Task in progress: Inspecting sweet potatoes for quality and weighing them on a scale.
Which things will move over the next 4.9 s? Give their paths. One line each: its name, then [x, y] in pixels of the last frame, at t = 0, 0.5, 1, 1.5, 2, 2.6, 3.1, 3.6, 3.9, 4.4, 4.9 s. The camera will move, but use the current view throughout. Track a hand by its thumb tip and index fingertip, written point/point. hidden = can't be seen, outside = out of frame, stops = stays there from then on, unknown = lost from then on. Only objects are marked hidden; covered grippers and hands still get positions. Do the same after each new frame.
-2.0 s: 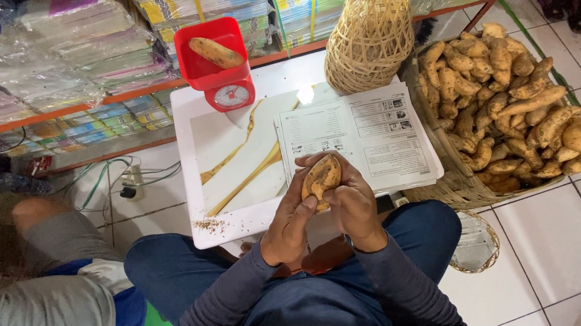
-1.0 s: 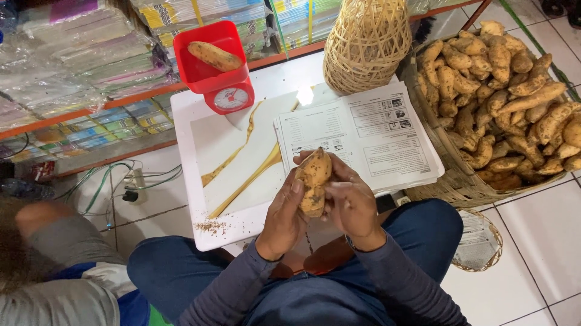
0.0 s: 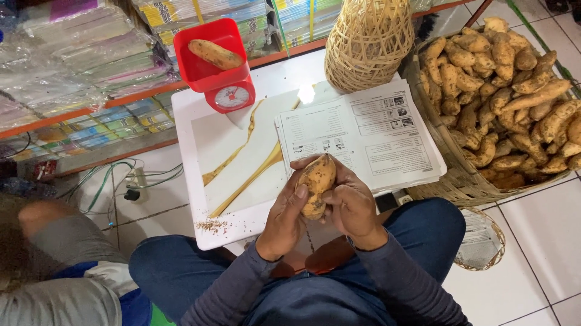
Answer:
knobbly tan sweet potato: [316, 185] [317, 186] [317, 188] [314, 190] [317, 192] [316, 192] [313, 193] stops
left hand: [303, 184]/[320, 163] [301, 185]/[320, 162] [302, 186]/[320, 162] [295, 187]/[321, 168] [300, 189]/[320, 171] [298, 189]/[319, 169] [295, 186]/[320, 171] [301, 187]/[320, 171] [298, 187]/[319, 172] [291, 179]/[324, 180] [291, 183]/[325, 183]
right hand: [326, 201]/[299, 159] [326, 196]/[301, 165] [323, 201]/[299, 165] [330, 175]/[313, 171] [329, 191]/[302, 172] [327, 195]/[295, 166] [332, 192]/[300, 165] [335, 195]/[304, 174] [336, 200]/[305, 172] [328, 198]/[301, 162] [328, 204]/[300, 165]

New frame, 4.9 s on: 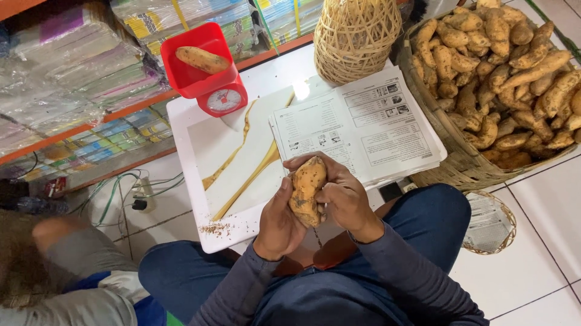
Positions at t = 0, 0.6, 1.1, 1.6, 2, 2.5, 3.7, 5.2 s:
knobbly tan sweet potato: [307, 191] [304, 193] [302, 184] [307, 183] [307, 183] [305, 183] [303, 185] [296, 186]
left hand: [285, 179]/[319, 177] [282, 180]/[321, 189] [281, 172]/[314, 164] [289, 177]/[307, 160] [287, 177]/[305, 163] [283, 172]/[310, 156] [279, 172]/[311, 161] [272, 177]/[306, 165]
right hand: [321, 197]/[292, 160] [326, 165]/[298, 154] [310, 202]/[296, 145] [311, 201]/[292, 157] [310, 200]/[289, 165] [309, 201]/[291, 157] [316, 200]/[292, 159] [336, 179]/[314, 159]

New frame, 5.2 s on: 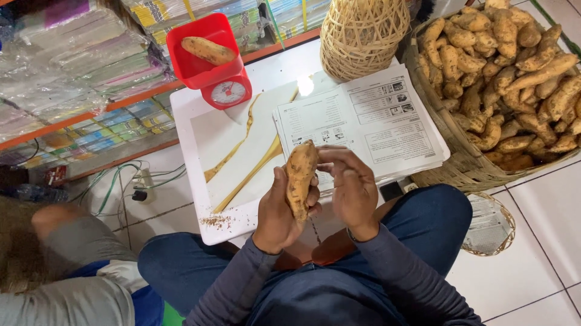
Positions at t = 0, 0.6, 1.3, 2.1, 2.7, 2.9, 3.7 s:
knobbly tan sweet potato: [300, 179] [307, 186] [314, 183] [309, 186] [306, 178] [309, 180] [306, 175]
left hand: [277, 170]/[311, 159] [293, 178]/[320, 175] [315, 211]/[324, 176] [310, 201]/[317, 174] [297, 187]/[313, 163] [308, 206]/[319, 166] [315, 194]/[319, 196]
right hand: [341, 173]/[320, 153] [310, 174]/[303, 146] [314, 157]/[300, 154] [310, 159]/[296, 156] [314, 185]/[298, 142] [314, 170]/[302, 138] [301, 179]/[291, 155]

